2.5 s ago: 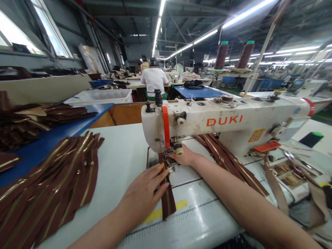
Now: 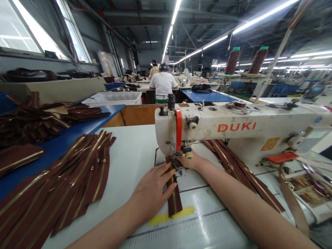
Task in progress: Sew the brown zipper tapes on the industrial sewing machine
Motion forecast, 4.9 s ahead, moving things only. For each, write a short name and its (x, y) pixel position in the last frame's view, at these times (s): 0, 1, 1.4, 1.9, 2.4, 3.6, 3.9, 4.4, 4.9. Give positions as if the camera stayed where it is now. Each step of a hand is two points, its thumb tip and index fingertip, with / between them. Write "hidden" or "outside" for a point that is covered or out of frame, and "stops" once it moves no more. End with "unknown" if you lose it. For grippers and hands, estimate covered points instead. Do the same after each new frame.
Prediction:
left hand: (174, 183)/(175, 172) (173, 194)/(173, 176) (177, 217)/(183, 207) (176, 224)/(183, 215) (169, 229)/(183, 219) (172, 222)/(185, 214) stops
right hand: (171, 155)/(167, 155) (183, 157)/(178, 158) (186, 211)/(181, 211) (186, 216)/(180, 220) (184, 220)/(181, 219) (191, 224)/(181, 218) (186, 196)/(180, 202) (177, 187)/(176, 189) (177, 188)/(178, 190)

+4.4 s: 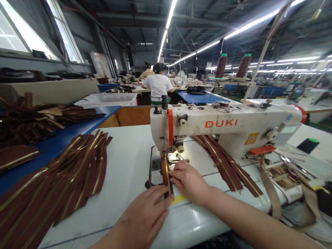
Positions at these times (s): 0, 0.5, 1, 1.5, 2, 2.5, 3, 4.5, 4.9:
brown zipper tape with gold teeth: (165, 172) (166, 172) (165, 164) (166, 162) (166, 162) (165, 158) (165, 154) (152, 159) (146, 209)
left hand: (163, 209)/(176, 198) (164, 209)/(175, 200) (166, 194)/(173, 186) (167, 186)/(172, 178) (164, 192)/(167, 178) (163, 176)/(167, 170) (162, 167)/(167, 162) (152, 183)/(158, 186) (162, 216)/(167, 192)
right hand: (171, 179)/(170, 181) (170, 180)/(172, 183) (170, 171)/(172, 173) (171, 173)/(171, 174) (173, 182)/(172, 183) (172, 172)/(169, 172) (171, 170)/(172, 173) (177, 175)/(173, 179) (182, 195)/(184, 202)

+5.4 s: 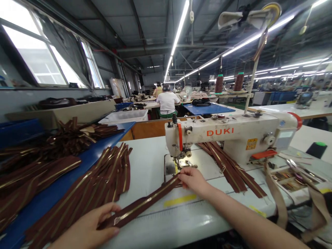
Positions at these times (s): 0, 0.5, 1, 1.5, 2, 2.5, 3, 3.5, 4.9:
brown zipper tape with gold teeth: (144, 203) (131, 205) (139, 199) (139, 197) (139, 197) (139, 198) (167, 193) (172, 216) (179, 217)
left hand: (114, 226)/(120, 213) (159, 195)/(169, 184) (170, 183)/(175, 185) (170, 181)/(175, 183) (168, 181)/(175, 182) (166, 187)/(177, 182) (171, 186)/(178, 187) (174, 187)/(181, 190) (175, 185)/(181, 178)
right hand: (179, 178)/(180, 181) (174, 178)/(176, 178) (182, 173)/(179, 173) (179, 177)/(178, 179) (181, 176)/(180, 180) (181, 176)/(180, 178) (179, 175)/(180, 177) (179, 175)/(179, 176) (182, 186)/(182, 189)

